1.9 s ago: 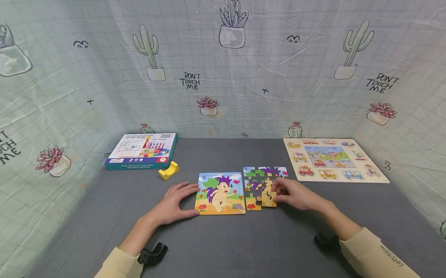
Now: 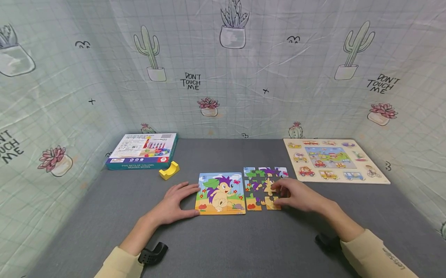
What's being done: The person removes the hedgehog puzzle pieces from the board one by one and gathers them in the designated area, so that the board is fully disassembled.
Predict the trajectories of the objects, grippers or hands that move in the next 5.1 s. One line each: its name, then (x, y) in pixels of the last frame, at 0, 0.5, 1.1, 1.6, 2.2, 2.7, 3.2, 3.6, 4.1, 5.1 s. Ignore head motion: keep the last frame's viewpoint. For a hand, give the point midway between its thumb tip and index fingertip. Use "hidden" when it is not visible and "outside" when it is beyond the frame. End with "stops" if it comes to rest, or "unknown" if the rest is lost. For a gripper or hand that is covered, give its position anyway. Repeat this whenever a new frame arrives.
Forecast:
green and orange corner puzzle piece: (237, 205) (237, 205) (237, 205) (236, 204) (235, 201) (236, 201) (251, 195) (271, 194) (287, 198) hidden
right hand: (271, 197) (254, 189) (235, 196) (231, 200) (231, 201) (232, 197) (249, 190) (270, 188) (286, 192) unknown

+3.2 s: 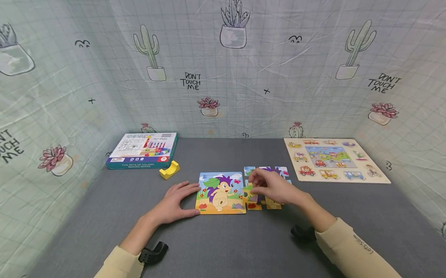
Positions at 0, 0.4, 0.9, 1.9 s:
green and orange corner puzzle piece: (252, 195) (271, 194) (287, 198) hidden
right hand: (249, 189) (270, 188) (286, 192) unknown

